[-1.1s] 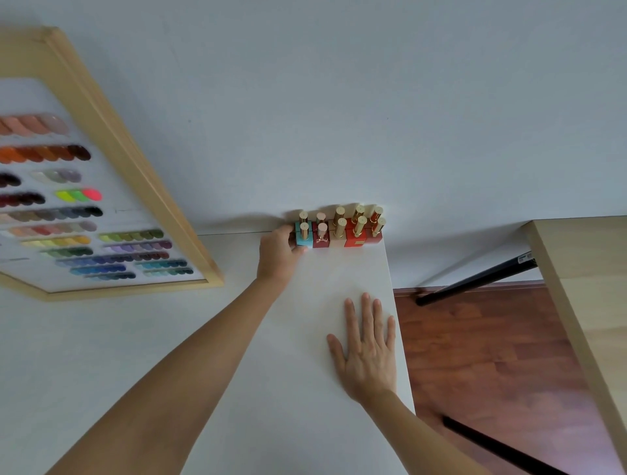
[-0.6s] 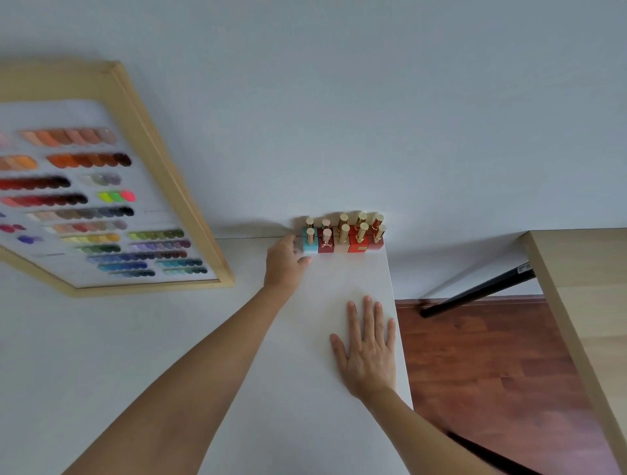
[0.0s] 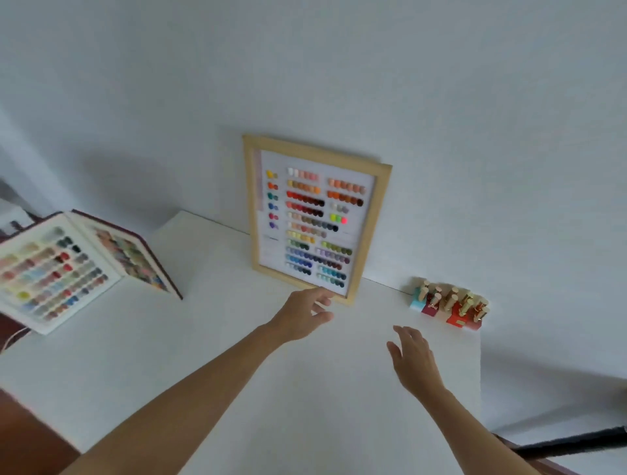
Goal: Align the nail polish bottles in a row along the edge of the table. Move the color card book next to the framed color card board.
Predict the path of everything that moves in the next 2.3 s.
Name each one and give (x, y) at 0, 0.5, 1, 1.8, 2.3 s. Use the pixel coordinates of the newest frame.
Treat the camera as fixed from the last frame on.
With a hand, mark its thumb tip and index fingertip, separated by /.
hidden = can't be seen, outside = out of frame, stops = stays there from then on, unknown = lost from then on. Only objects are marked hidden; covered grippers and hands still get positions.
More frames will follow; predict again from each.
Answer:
open color card book with dark red cover: (86, 262) (86, 262) (84, 255) (164, 205) (188, 200)
left hand: (332, 314)/(333, 297) (98, 263)/(100, 251) (1, 253)/outside (102, 187)/(99, 190) (136, 181)/(131, 183)
right hand: (390, 344)/(396, 329) (197, 265)/(201, 257) (116, 238)/(123, 238) (203, 188)/(205, 189) (233, 188)/(233, 179)

